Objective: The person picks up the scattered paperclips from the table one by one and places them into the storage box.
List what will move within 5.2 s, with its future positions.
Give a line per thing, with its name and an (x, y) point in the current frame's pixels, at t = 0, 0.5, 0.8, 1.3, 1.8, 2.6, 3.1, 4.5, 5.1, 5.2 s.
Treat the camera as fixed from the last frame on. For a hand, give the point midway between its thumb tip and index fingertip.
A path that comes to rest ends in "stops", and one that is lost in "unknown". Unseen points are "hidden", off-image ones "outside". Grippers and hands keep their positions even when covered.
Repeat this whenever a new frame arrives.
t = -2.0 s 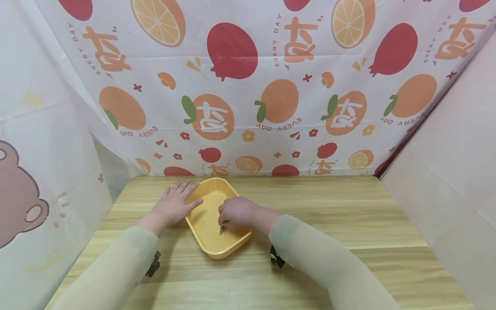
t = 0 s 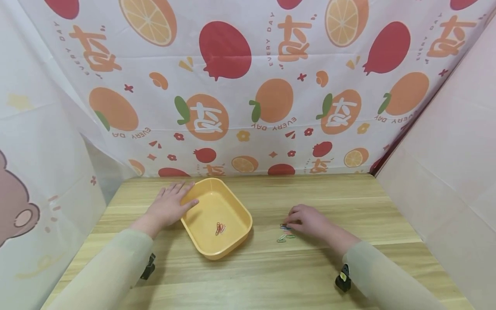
black paperclip: (284, 226) (284, 226) (284, 226) (284, 226) (284, 226) (283, 226) (283, 226) (282, 217) (267, 208) (262, 207)
right hand: (272, 227) (272, 227) (272, 226) (273, 228) (273, 229) (272, 229) (272, 227) (269, 221) (256, 211) (252, 209)

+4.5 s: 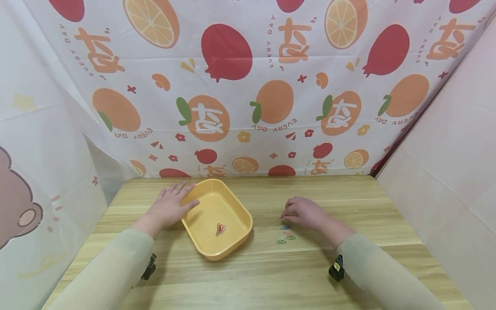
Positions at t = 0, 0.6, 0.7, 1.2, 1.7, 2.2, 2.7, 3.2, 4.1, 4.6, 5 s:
black paperclip: (282, 218) (267, 209) (262, 208) (240, 208) (224, 215) (219, 222) (217, 228) stops
right hand: (269, 221) (256, 211) (252, 210) (229, 210) (212, 216) (207, 221) (204, 229) (203, 229) (211, 218) (236, 213) (259, 221)

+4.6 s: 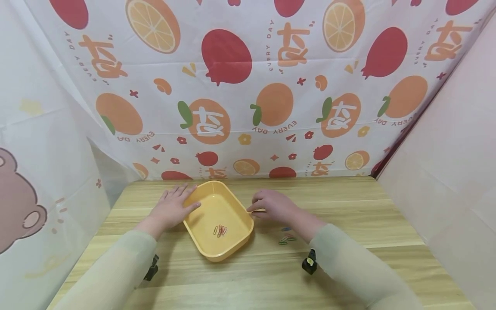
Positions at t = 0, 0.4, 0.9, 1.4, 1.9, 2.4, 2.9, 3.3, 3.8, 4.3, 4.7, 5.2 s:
right hand: (237, 215) (260, 222) (274, 232) (278, 231) stops

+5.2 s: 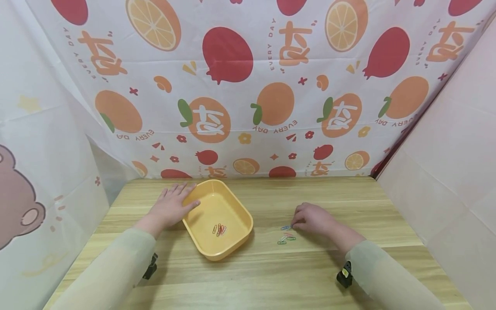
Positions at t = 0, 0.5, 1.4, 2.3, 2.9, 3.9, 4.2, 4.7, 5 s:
blue paperclip: (291, 226) (288, 218) (254, 210) (221, 224) (218, 229) stops
right hand: (280, 228) (276, 220) (244, 211) (210, 224) (207, 228) (206, 223) (215, 215) (245, 214) (263, 223)

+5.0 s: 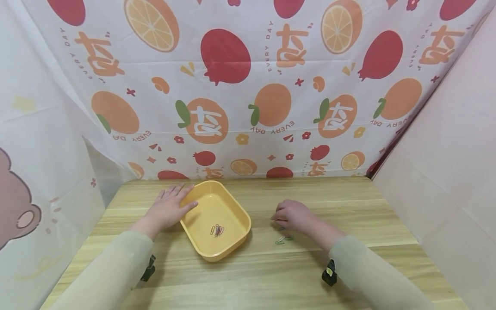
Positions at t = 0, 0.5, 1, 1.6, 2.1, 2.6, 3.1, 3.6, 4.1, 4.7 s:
right hand: (261, 223) (271, 227) (269, 229) (270, 230) stops

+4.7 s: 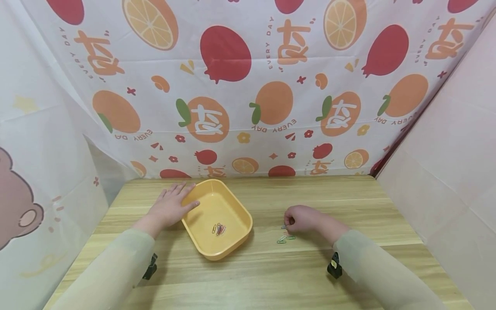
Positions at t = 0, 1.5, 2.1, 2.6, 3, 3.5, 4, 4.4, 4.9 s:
light blue paperclip: (284, 227) (286, 227) (282, 216) (268, 204) (249, 206) (231, 216) (220, 225) (216, 227) (216, 227)
right hand: (276, 228) (275, 227) (271, 216) (256, 204) (238, 205) (221, 214) (210, 225) (205, 227) (205, 225)

